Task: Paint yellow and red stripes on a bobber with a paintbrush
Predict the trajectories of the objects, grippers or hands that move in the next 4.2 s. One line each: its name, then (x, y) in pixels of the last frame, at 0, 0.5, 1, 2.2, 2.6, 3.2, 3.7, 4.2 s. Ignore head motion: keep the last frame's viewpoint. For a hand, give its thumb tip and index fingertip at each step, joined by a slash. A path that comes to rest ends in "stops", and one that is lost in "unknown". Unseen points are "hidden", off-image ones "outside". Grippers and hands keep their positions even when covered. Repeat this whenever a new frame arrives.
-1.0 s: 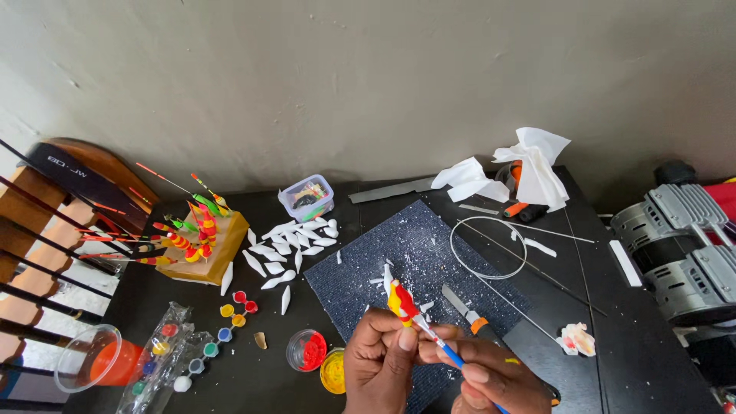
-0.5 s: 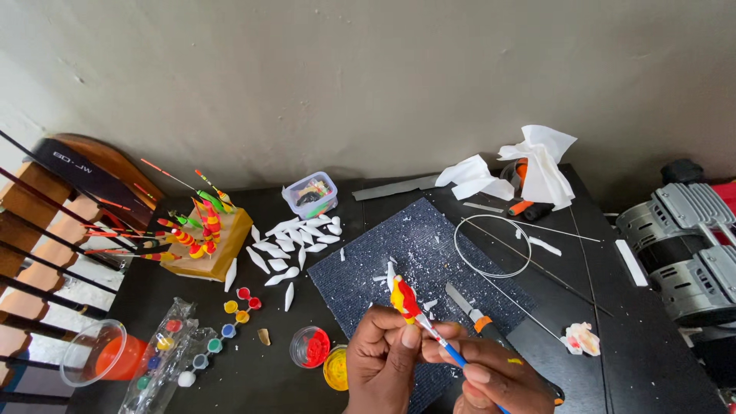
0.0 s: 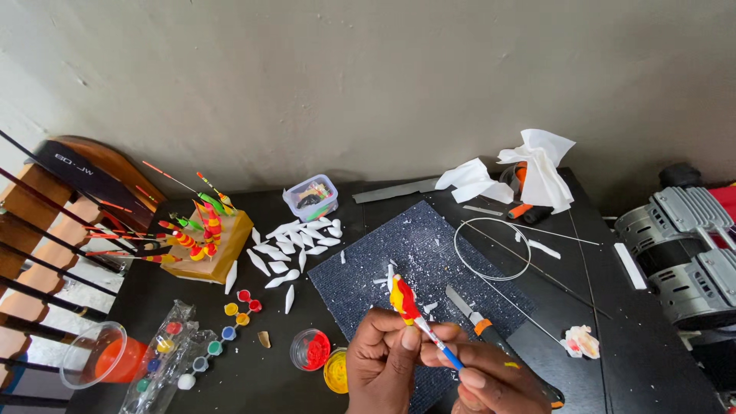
red and yellow bobber: (403, 298) (399, 296) (396, 294) (398, 289) stops
right hand: (474, 387)/(461, 369) (472, 393)/(463, 379) (470, 395)/(459, 377) (491, 391)/(474, 373) (478, 392)/(467, 374) (460, 379)/(452, 364) (461, 381)/(452, 365) (467, 385)/(453, 365)

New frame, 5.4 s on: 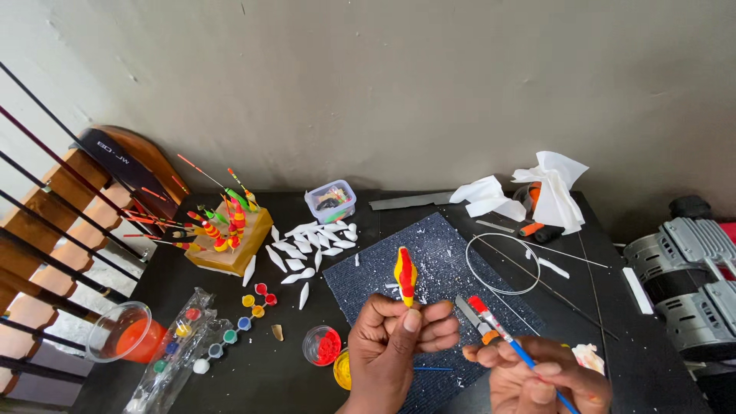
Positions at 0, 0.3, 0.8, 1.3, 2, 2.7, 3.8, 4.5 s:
red and yellow bobber: (405, 274) (399, 273) (364, 258) (261, 308) (261, 298) (272, 293) stops
blue paintbrush with red tip: (523, 354) (518, 349) (528, 351) (398, 338) (350, 338) stops
blue paintbrush with yellow tip: (417, 368) (417, 368) (417, 368) (417, 368) (417, 368) (411, 359) (405, 385) (389, 362)
left hand: (414, 317)/(412, 313) (410, 315)/(409, 311) (375, 297)/(373, 293) (267, 339)/(272, 330) (266, 320)/(267, 314) (278, 318)/(280, 313) stops
right hand: (551, 393)/(546, 372) (572, 403)/(539, 373) (572, 366)/(560, 366) (452, 349)/(436, 335) (378, 331)/(374, 326) (416, 371)/(411, 361) (376, 390)/(367, 386) (362, 372)/(359, 375)

